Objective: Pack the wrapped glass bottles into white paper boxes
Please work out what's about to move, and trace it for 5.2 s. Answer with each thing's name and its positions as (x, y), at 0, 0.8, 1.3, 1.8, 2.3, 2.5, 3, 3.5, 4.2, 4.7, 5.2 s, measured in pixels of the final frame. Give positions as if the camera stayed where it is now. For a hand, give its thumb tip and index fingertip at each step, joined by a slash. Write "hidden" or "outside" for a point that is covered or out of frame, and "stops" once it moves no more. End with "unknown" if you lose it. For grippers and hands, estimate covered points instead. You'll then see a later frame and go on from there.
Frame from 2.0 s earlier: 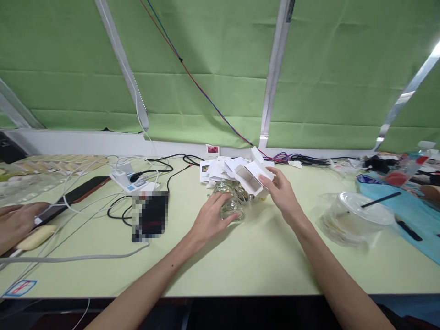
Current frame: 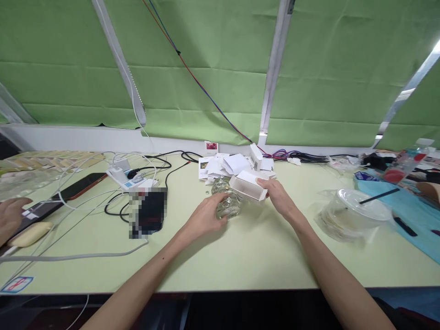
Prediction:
white paper box: (249, 186) (250, 189) (277, 166) (286, 177) (282, 185) (281, 190) (282, 191) (288, 192) stops
left hand: (224, 216)/(232, 198) (232, 211)/(228, 208) (231, 210)/(228, 206) (231, 211)/(229, 205) (230, 210)/(228, 207) (230, 210)/(229, 207) (232, 210)/(230, 203) (225, 194)/(225, 203) (207, 204)/(207, 201) (209, 204)/(211, 201) (219, 193)/(216, 202)
right hand: (258, 178)/(259, 191) (256, 182)/(261, 195) (285, 163)/(278, 169) (291, 176)/(291, 171) (287, 182)/(288, 176) (283, 187)/(285, 179) (276, 191)/(278, 180) (261, 186)/(268, 172) (257, 193)/(253, 187) (258, 196)/(253, 181) (258, 198)/(253, 181)

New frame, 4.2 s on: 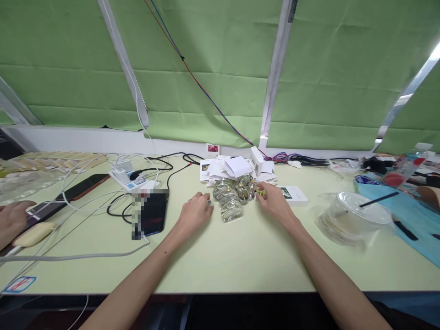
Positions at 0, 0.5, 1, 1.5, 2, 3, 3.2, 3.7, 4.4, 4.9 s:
left hand: (210, 205)/(209, 202) (212, 206)/(213, 203) (222, 195)/(219, 204) (214, 195)/(217, 195) (210, 207)/(212, 204) (224, 197)/(229, 193) (227, 199)/(231, 194) (230, 201)/(232, 198) (233, 201)/(236, 199) (234, 203)/(237, 201)
right hand: (259, 195)/(254, 189) (260, 198)/(255, 183) (259, 201)/(254, 184) (258, 199)/(255, 185) (260, 193)/(256, 185) (241, 199)/(236, 195) (237, 203)/(232, 197) (232, 210)/(229, 196) (233, 211)/(230, 189) (233, 210)/(230, 191)

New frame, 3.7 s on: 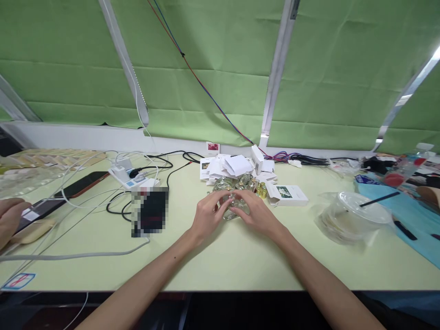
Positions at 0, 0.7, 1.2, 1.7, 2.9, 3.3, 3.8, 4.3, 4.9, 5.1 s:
left hand: (231, 200)/(233, 196) (233, 199)/(236, 198) (234, 201)/(238, 199) (234, 202)/(237, 202) (233, 201)/(235, 202) (232, 201)/(234, 206) stops
right hand: (233, 209)/(229, 195) (233, 209)/(231, 188) (233, 209)/(230, 190) (233, 209)/(230, 192) (229, 211)/(229, 207) stops

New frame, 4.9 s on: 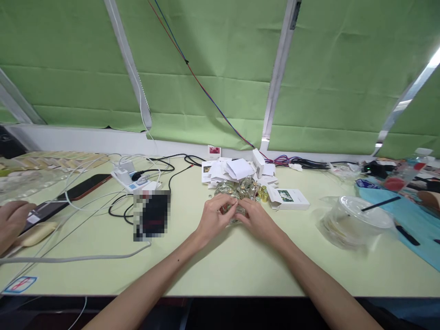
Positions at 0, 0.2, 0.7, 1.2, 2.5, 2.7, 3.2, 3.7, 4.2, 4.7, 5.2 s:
left hand: (236, 204)/(237, 208) (235, 204)/(237, 210) (235, 204)/(236, 207) (237, 204)/(236, 207) (236, 204)/(235, 210) (237, 204)/(235, 209) (239, 204)/(240, 204) (240, 207)/(241, 200) (240, 209)/(238, 196) (239, 211)/(233, 210) (240, 216)/(232, 212)
right hand: (234, 213)/(231, 210) (234, 214)/(232, 210) (233, 214)/(231, 210) (233, 214)/(231, 209) (233, 213)/(231, 210) (233, 213)/(231, 209) (236, 213)/(232, 207) (240, 213)/(233, 207) (241, 213)/(234, 205) (249, 218)/(240, 205) (267, 200)/(261, 192)

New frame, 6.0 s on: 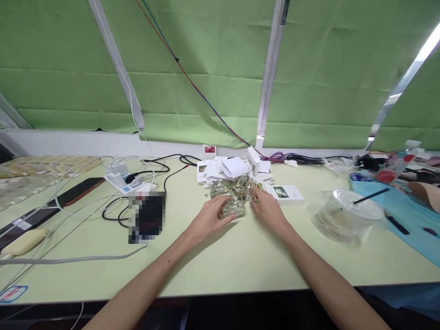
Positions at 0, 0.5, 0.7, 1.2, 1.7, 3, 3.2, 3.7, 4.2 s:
small silver bottle cap: (253, 194) (253, 190) (253, 186) (248, 188) (246, 189) (238, 195) stops
right hand: (254, 203)/(251, 198) (253, 193)/(250, 191) (252, 186)/(252, 183) (252, 182)/(249, 189) (247, 186)/(246, 186) (238, 199)/(234, 194) (237, 201)/(234, 194) (236, 203)/(233, 194) (237, 203)/(230, 194)

